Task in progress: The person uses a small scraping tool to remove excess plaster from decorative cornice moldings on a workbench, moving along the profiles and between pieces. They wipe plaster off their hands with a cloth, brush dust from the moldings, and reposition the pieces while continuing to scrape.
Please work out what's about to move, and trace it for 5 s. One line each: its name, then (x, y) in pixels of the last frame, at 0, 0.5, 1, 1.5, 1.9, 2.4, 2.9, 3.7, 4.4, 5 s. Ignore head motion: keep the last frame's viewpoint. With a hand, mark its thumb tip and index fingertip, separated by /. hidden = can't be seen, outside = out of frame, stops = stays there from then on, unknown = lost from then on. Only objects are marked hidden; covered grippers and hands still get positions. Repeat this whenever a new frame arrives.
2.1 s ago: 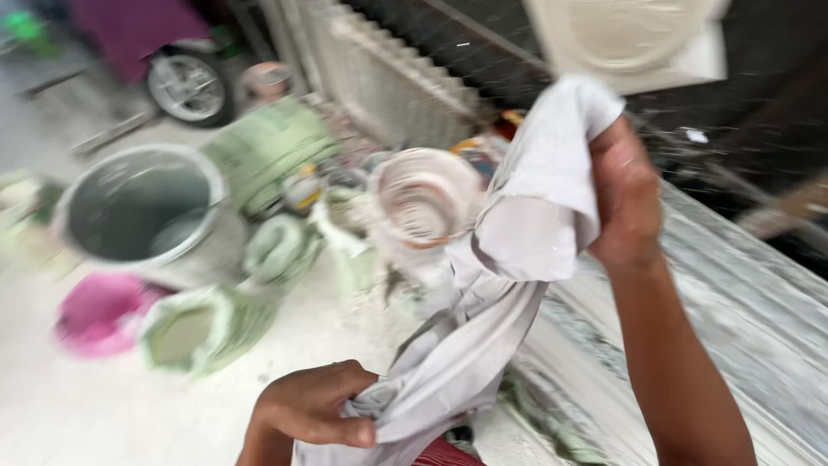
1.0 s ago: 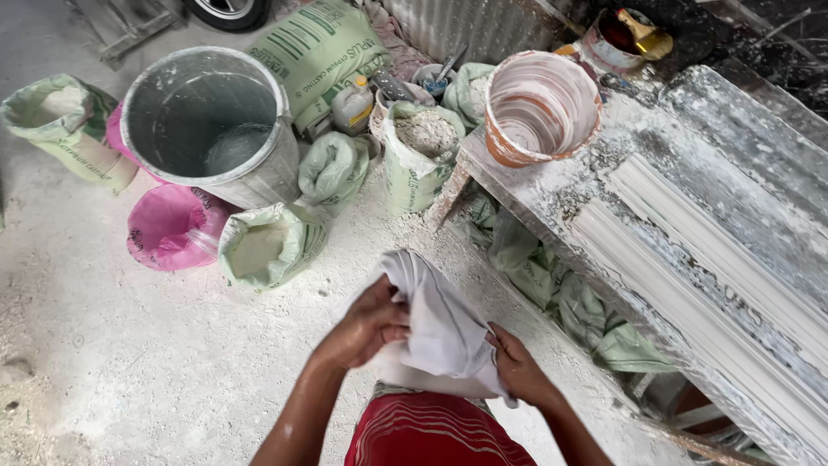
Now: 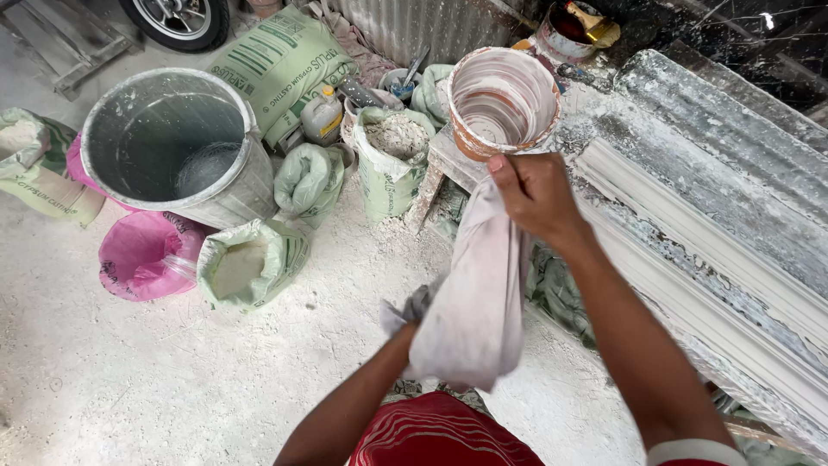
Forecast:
white cloth: (476, 295) (463, 298) (446, 296) (423, 280) (508, 369) (498, 360) (447, 294) (503, 328) (486, 340) (485, 291)
left hand: (496, 318)/(498, 344) (486, 268)/(508, 287) (450, 253)/(477, 263) (431, 250)/(457, 270) (527, 352)/(523, 375) (516, 335)/(528, 359) (464, 276)/(498, 300) (490, 320)/(501, 300) (460, 240)/(500, 237) (536, 320)/(514, 266)
right hand: (491, 158)/(514, 196) (466, 181)/(448, 184) (469, 278)/(446, 280) (457, 350)/(448, 346) (444, 355)/(437, 349) (451, 354)/(441, 350) (535, 319)/(500, 315) (539, 300)/(486, 293) (497, 300)/(457, 297) (533, 271)/(491, 263)

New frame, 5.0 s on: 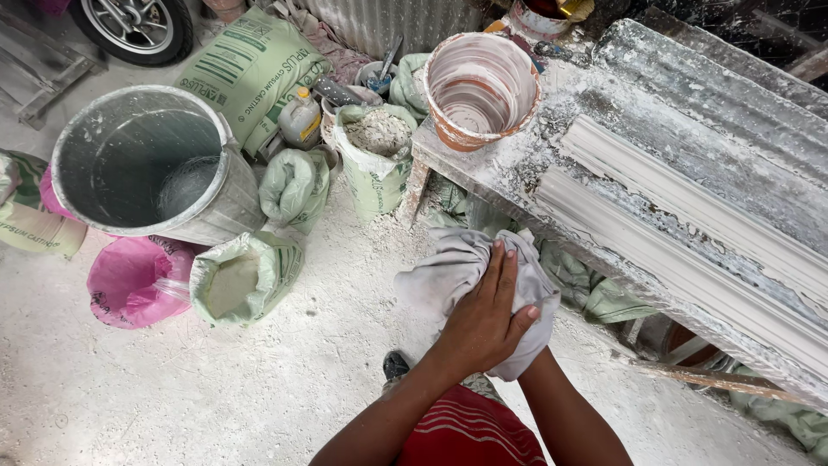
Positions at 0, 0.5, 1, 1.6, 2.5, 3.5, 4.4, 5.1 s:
white cloth: (479, 285) (501, 331) (425, 359) (474, 294) (497, 339) (629, 139) outside hidden
left hand: (533, 310)/(506, 257) (476, 243)/(461, 218) (465, 217)/(459, 199) (460, 275)/(470, 265) (473, 371)/(474, 347) (692, 156)/(680, 138) outside (475, 81)/(469, 74)
right hand: (525, 260)/(482, 255) (494, 284)/(457, 281) (404, 351)/(384, 361) (500, 264)/(472, 260) (489, 328)/(497, 327) (714, 230)/(663, 208) (696, 222)/(687, 215) (610, 184)/(598, 180)

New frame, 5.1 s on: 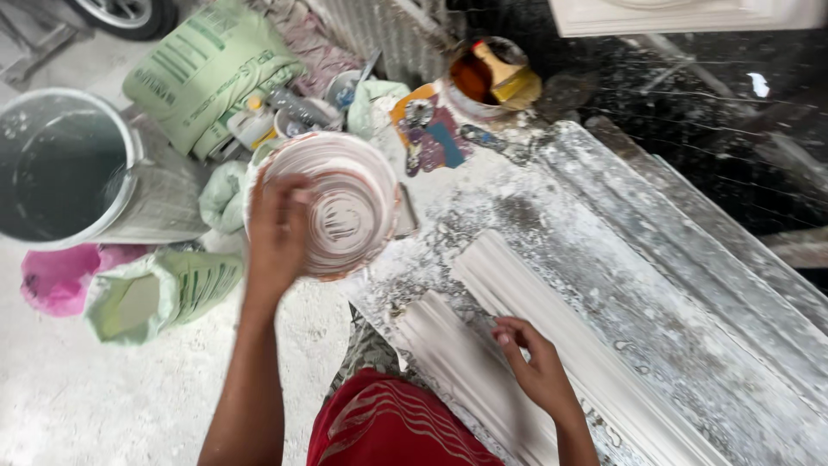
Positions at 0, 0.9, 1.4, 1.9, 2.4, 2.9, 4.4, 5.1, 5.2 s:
plaster-coated orange pot: (326, 207) (246, 132) (257, 142) (314, 152) (324, 152) (360, 99) (399, 119) stops
small gray plastic scoop: (406, 211) (402, 210) (402, 197) (296, 112) (298, 124) (346, 97) (403, 117) hidden hidden
purple-handled metal scraper: (415, 136) (415, 136) (415, 136) (415, 136) (415, 136) (415, 136) (398, 195) (446, 336) (458, 377)
left hand: (308, 203)/(310, 187) (179, 170)/(177, 177) (215, 179)/(214, 188) (260, 172)/(254, 181) (265, 171)/(263, 179) (335, 114)/(331, 121) (397, 218)/(403, 217) (424, 343)/(439, 336) (434, 376)/(451, 369)
right hand: (501, 336)/(495, 321) (433, 274)/(433, 260) (432, 246)/(432, 237) (312, 178)/(320, 174) (304, 171)/(310, 161) (416, 223)/(426, 211) (385, 238)/(397, 241) (394, 373)/(414, 360) (400, 407)/(418, 392)

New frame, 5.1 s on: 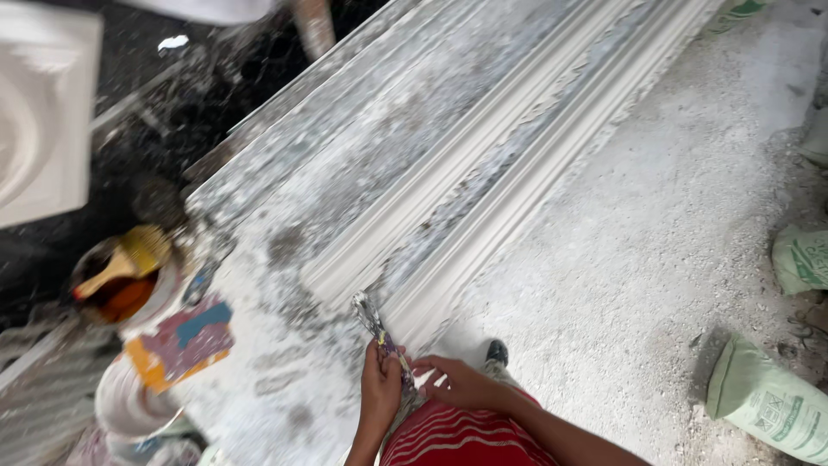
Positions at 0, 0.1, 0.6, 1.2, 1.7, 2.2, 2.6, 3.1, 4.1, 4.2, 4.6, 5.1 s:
purple-handled metal scraper: (382, 337) (420, 322) (597, 267) (723, 160) (815, 73) outside outside outside outside outside outside outside
left hand: (395, 355)/(390, 338) (428, 342)/(422, 323) (584, 294)/(573, 277) (708, 161)/(699, 165) (743, 116)/(725, 126) (804, 38)/(786, 54) outside/(784, 6) outside outside outside outside outside
right hand: (422, 390)/(413, 366) (456, 381)/(445, 358) (601, 323)/(581, 319) (689, 195)/(679, 187) (782, 108)/(772, 113) outside/(818, 36) outside outside outside outside outside outside

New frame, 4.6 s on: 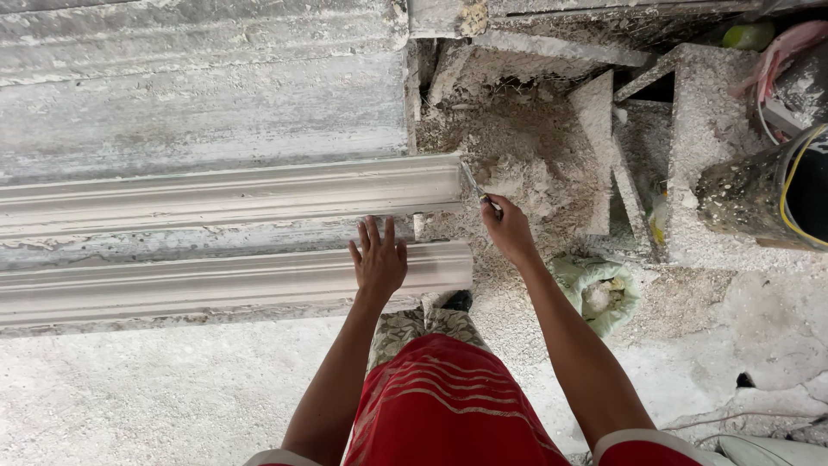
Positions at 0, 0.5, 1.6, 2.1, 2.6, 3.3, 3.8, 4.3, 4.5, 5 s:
purple-handled metal scraper: (479, 192) (486, 185) (447, 138) (391, 125) (392, 132) (497, 273) (485, 320) (486, 306) (481, 290) (481, 271)
left hand: (404, 237)/(389, 209) (403, 237)/(385, 208) (457, 142)/(458, 155) (375, 124)/(384, 109) (395, 127)/(383, 142) (486, 317)/(488, 291) (410, 266)/(398, 241) (418, 274)/(404, 247) (410, 270)/(397, 245) (409, 276)/(398, 251)
right hand: (479, 200)/(483, 194) (487, 194)/(487, 187) (409, 175)/(425, 140) (513, 249)/(517, 236) (526, 293)/(524, 280) (498, 306)/(494, 280) (490, 334)/(491, 315) (483, 316)/(485, 299) (485, 306)/(486, 292) (488, 283)/(488, 276)

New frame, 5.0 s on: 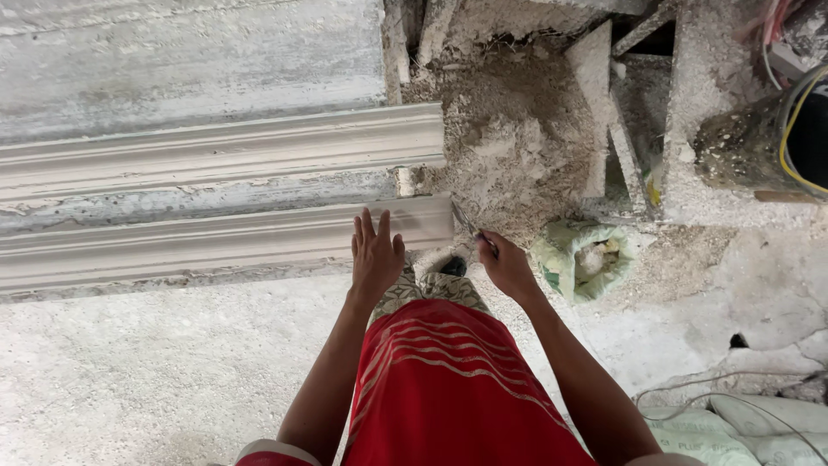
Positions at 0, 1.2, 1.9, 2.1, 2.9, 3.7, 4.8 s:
purple-handled metal scraper: (472, 229) (406, 277) (273, 304) (209, 347) outside outside outside
left hand: (398, 236)/(386, 211) (423, 298)/(437, 301) (274, 312)/(285, 307) (211, 355)/(224, 345) outside/(10, 435) outside outside
right hand: (479, 241)/(479, 235) (435, 333)/(429, 293) (326, 358)/(326, 340) (271, 360)/(275, 346) outside/(3, 427) outside outside

